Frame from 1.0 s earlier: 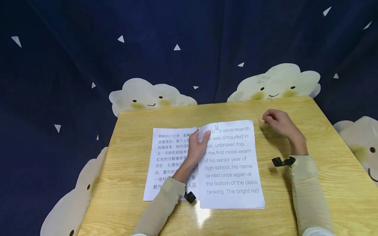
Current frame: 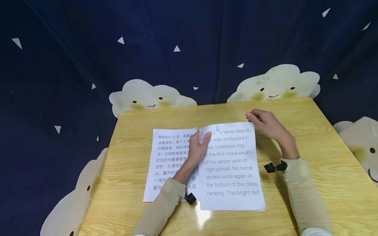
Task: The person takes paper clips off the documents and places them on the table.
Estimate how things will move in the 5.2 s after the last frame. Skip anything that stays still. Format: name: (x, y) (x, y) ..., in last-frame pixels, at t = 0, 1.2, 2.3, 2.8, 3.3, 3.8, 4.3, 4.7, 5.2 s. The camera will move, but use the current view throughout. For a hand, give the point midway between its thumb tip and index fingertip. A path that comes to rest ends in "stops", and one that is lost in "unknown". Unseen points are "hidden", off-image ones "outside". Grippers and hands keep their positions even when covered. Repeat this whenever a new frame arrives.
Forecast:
right hand: (248, 117) (233, 128) (225, 129) stops

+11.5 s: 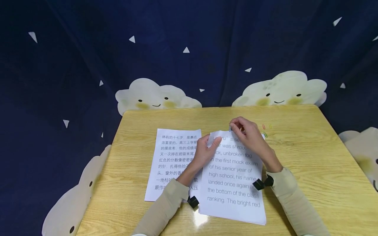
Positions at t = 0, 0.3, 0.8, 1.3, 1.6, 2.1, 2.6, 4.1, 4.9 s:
blue paper clip: (230, 128) (229, 129) (229, 130) (229, 130) (228, 130) (230, 128) (233, 125) (248, 120) (256, 119)
right hand: (232, 125) (231, 126) (231, 128) (232, 130) (232, 129) (234, 128) (236, 125) (252, 120) (259, 119)

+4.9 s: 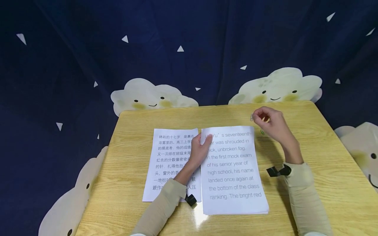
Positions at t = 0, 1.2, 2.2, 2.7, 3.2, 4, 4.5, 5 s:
blue paper clip: (252, 117) (261, 118) (266, 119) (267, 123) (268, 129) (267, 131) hidden hidden
right hand: (255, 117) (264, 118) (269, 118) (270, 122) (270, 127) (274, 131) stops

